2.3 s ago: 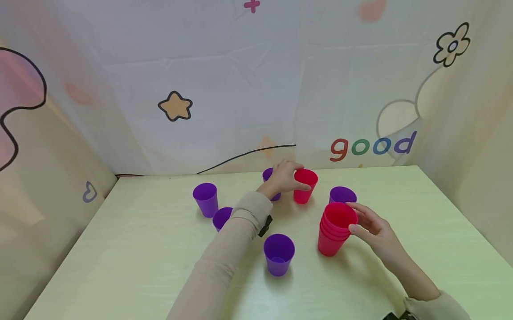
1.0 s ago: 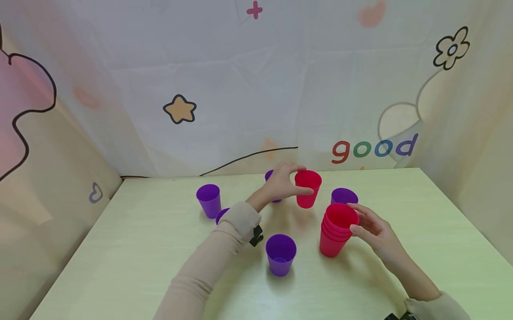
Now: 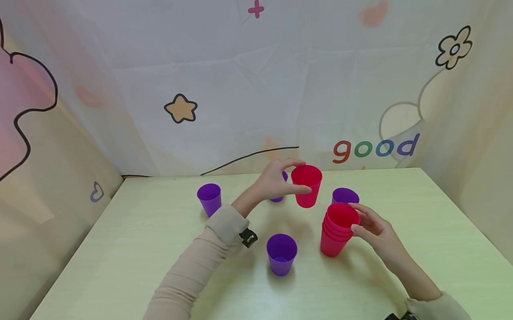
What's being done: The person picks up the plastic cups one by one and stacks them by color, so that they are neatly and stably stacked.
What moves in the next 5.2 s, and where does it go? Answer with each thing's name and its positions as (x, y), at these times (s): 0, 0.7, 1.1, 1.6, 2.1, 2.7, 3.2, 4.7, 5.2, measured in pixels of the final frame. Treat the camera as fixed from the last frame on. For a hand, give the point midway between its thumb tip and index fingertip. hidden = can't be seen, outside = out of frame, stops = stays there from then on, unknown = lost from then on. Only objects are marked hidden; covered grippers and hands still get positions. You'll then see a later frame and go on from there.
red plastic cup: (306, 185) (317, 181) (326, 182) (337, 186) (343, 195) (345, 207) (345, 212) stops
left hand: (307, 175) (317, 172) (325, 172) (337, 176) (341, 184) (344, 200) (343, 205) (314, 193) (276, 198)

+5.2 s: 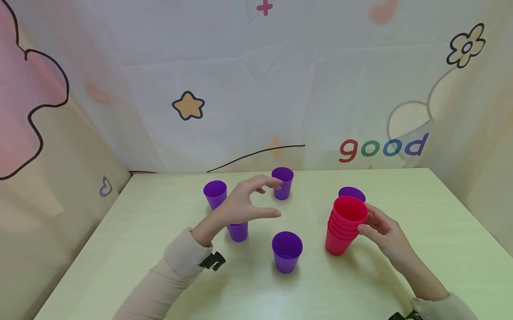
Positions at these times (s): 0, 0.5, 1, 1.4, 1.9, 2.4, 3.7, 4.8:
purple plastic cup: (287, 252) (287, 252) (287, 252) (287, 252) (287, 252) (287, 252) (285, 243) (258, 207)
left hand: (282, 196) (253, 199) (236, 204) (235, 209) (236, 211) stops
right hand: (352, 209) (352, 209) (358, 207) (374, 203) (338, 223) (300, 235) (285, 231) (261, 199)

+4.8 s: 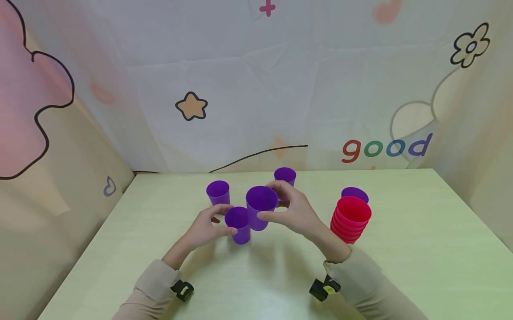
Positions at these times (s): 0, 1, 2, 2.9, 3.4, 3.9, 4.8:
purple plastic cup: (261, 207) (239, 205) (238, 217) (236, 221) stops
right hand: (264, 199) (242, 198) (241, 211) (245, 185) (232, 179) (224, 184) (228, 183)

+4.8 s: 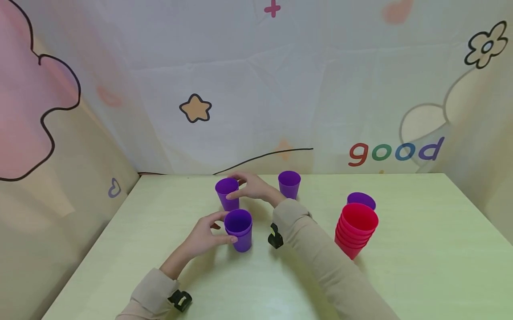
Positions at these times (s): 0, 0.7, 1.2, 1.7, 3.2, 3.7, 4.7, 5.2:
purple plastic cup: (228, 194) (237, 192) (245, 191) (246, 190) (239, 202) (237, 210) (237, 219) (237, 219)
right hand: (232, 186) (240, 182) (248, 181) (249, 180) (243, 190) (241, 199) (241, 213) (243, 211)

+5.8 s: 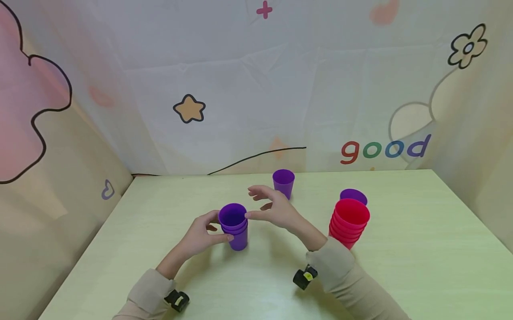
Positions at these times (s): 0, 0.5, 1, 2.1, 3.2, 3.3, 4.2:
right hand: (250, 199) (267, 189) (285, 178) (284, 177) stops

